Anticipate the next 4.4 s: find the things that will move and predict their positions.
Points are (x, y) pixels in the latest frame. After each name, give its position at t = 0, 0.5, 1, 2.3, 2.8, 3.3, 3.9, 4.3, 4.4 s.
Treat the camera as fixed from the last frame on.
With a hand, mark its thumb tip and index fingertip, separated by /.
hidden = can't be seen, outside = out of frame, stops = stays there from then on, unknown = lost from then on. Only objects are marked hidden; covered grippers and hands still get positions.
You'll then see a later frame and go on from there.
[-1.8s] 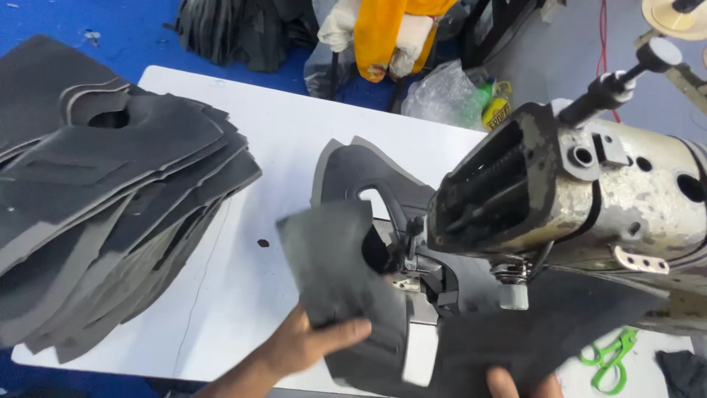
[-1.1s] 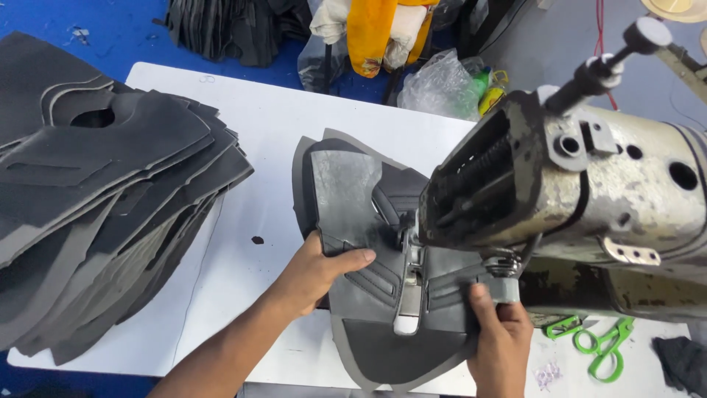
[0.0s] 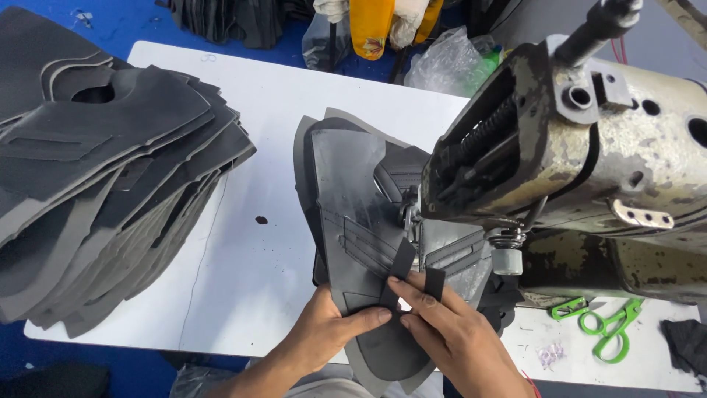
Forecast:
black shoe upper panel: (398, 168) (398, 168) (398, 168) (398, 168) (398, 168) (395, 168) (340, 25) hidden hidden
black shoe upper panel: (378, 256) (379, 256) (377, 256) (382, 248) (385, 234) (386, 241) (384, 233) stops
black U-shaped trim strip: (398, 296) (405, 313) (403, 313) (401, 280) (401, 262) (401, 275) stops
left hand: (384, 312)/(388, 289) (384, 308)/(387, 294) (382, 304)/(384, 288) (389, 296)/(392, 279) (396, 272)/(402, 264) (393, 276)/(393, 254) (389, 268)/(391, 245) (389, 277)/(393, 262) (390, 275)/(394, 258)
right hand: (406, 323)/(395, 284) (440, 322)/(449, 306) (428, 317)/(439, 304) (402, 262)/(401, 245) (405, 231)/(421, 241) (424, 116)/(426, 110) (445, 88)/(462, 59) (424, 258)/(398, 233) (427, 259)/(398, 232)

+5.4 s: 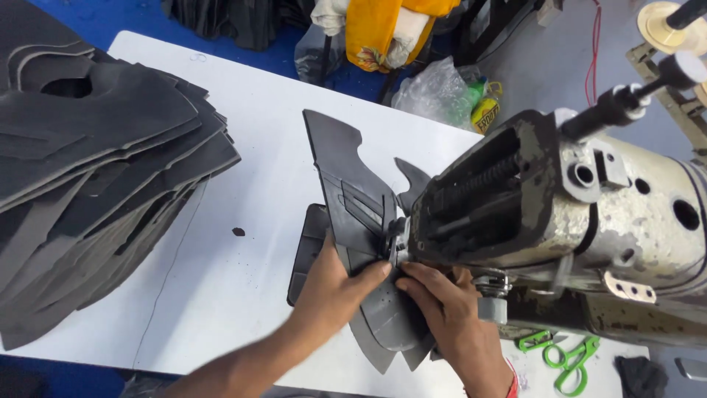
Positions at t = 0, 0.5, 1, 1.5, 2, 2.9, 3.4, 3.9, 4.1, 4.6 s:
black shoe upper panel: (376, 243) (385, 229) (382, 261) (378, 261) (378, 257) (376, 278) (367, 290) (368, 284) (367, 280) (369, 261)
black U-shaped trim strip: (392, 271) (395, 259) (399, 252) (390, 260) (390, 262) (390, 267) (383, 284) (387, 272) (385, 268) (385, 239)
left hand: (385, 270)/(373, 244) (379, 251)/(347, 206) (390, 224)/(412, 216) (348, 201)/(369, 209) (380, 280)/(379, 276) (392, 236)/(396, 197) (390, 268)/(381, 218) (386, 265)/(385, 221) (381, 255)/(388, 226) (381, 224)/(388, 200)
right hand: (405, 287)/(410, 266) (409, 277)/(412, 260) (405, 276)/(413, 265) (407, 291)/(415, 261) (409, 292)/(405, 265) (395, 295)/(403, 264) (400, 292)/(402, 268) (396, 297)/(404, 271) (391, 295)/(402, 269) (393, 278)/(402, 257)

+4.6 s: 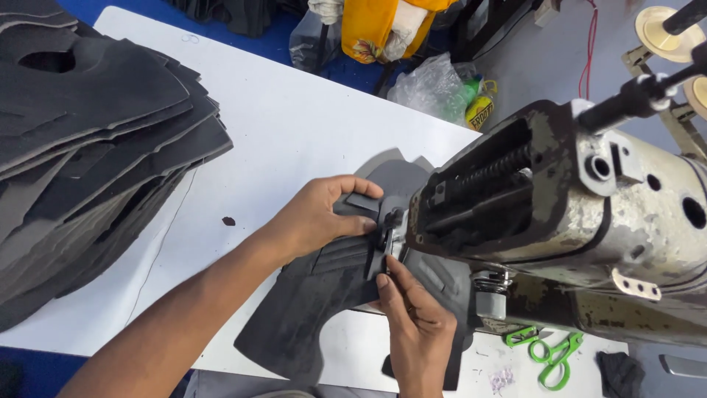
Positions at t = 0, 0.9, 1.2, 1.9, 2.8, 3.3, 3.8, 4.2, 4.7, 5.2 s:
black shoe upper panel: (359, 263) (353, 257) (355, 266) (356, 264) (372, 304) (372, 298) (367, 280) (366, 260) (357, 245) (338, 234)
black U-shaped trim strip: (376, 241) (326, 220) (367, 226) (375, 228) (363, 315) (373, 292) (377, 267) (381, 238) (369, 241) (366, 236)
left hand: (373, 226)/(381, 201) (330, 300)/(333, 284) (353, 238)/(360, 227) (360, 244)/(367, 232) (383, 283)/(372, 260) (371, 289)/(334, 277) (362, 280)/(359, 275) (368, 264)/(367, 263) (382, 275)/(367, 274) (397, 276)/(372, 270)
right hand: (383, 282)/(393, 260) (404, 304)/(412, 275) (406, 307)/(410, 278) (413, 285)/(415, 283) (378, 339)/(427, 288) (370, 339)/(423, 281) (375, 309)/(426, 265) (387, 284)/(422, 249) (433, 276)/(418, 251) (436, 246)/(448, 225)

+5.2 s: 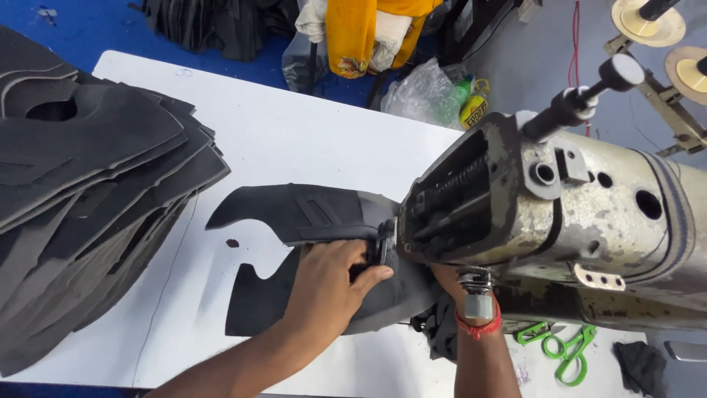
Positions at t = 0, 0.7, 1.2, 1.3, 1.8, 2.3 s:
black shoe upper panel: (337, 238) (339, 274) (364, 274) (366, 270) (370, 256) (365, 232)
black U-shaped trim strip: (365, 238) (367, 225) (353, 233) (356, 233) (360, 220) (363, 189)
left hand: (392, 273)/(369, 269) (376, 259)/(352, 268) (377, 275)/(368, 260) (377, 285)/(370, 249) (373, 295)/(378, 246) (375, 262)/(381, 223)
right hand: (436, 242)/(446, 220) (400, 280)/(410, 256) (394, 350)/(417, 303) (402, 346)/(423, 300) (413, 315)/(429, 275) (417, 274)/(427, 264)

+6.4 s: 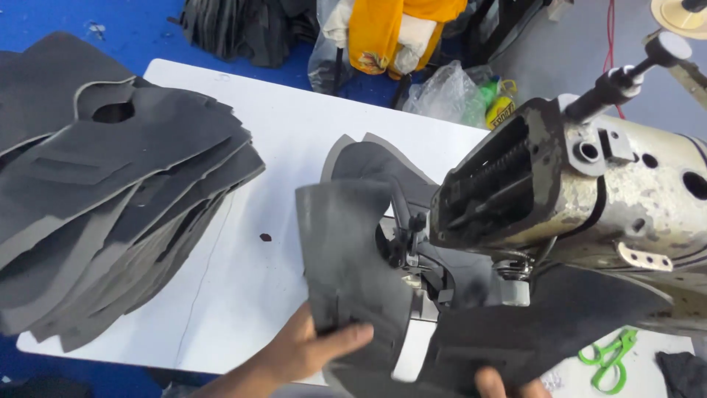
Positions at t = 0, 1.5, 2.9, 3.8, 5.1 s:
black shoe upper panel: (392, 321) (383, 295) (383, 291) (390, 290) (393, 270)
black U-shaped trim strip: hidden (400, 325) (405, 351) (406, 316) (409, 291)
left hand: (365, 335)/(373, 309) (374, 334)/(383, 320) (385, 343)/(384, 327) (392, 339)/(394, 325) (399, 313)/(404, 294)

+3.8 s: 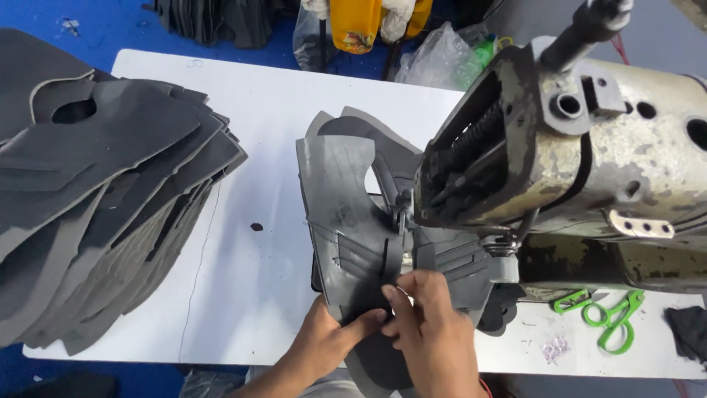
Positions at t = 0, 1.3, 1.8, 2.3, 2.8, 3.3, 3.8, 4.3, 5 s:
black shoe upper panel: (392, 160) (392, 160) (377, 168) (345, 9) hidden hidden hidden hidden hidden
black shoe upper panel: (373, 265) (374, 244) (368, 243) (367, 244) (374, 252) (373, 244) (378, 226) (377, 215) (375, 237)
black U-shaped trim strip: (384, 179) hidden hidden outside hidden hidden hidden hidden hidden
black U-shaped trim strip: (391, 290) (392, 265) (391, 260) (393, 265) (391, 283) (392, 270) (392, 243) (393, 233) (394, 226)
left hand: (379, 314)/(381, 300) (383, 288)/(388, 268) (382, 285)/(385, 246) (381, 286)/(376, 246) (383, 290)/(384, 261) (383, 277)/(387, 251) (388, 245)/(392, 230) (383, 242)/(344, 206) (390, 198)/(416, 167)
right hand: (392, 293)/(407, 281) (393, 244)/(414, 254) (415, 127)/(417, 126) (386, 15)/outside (427, 267)/(402, 243) (426, 264)/(390, 233) (422, 265)/(403, 234) (406, 257)/(410, 237) (393, 245)/(408, 234)

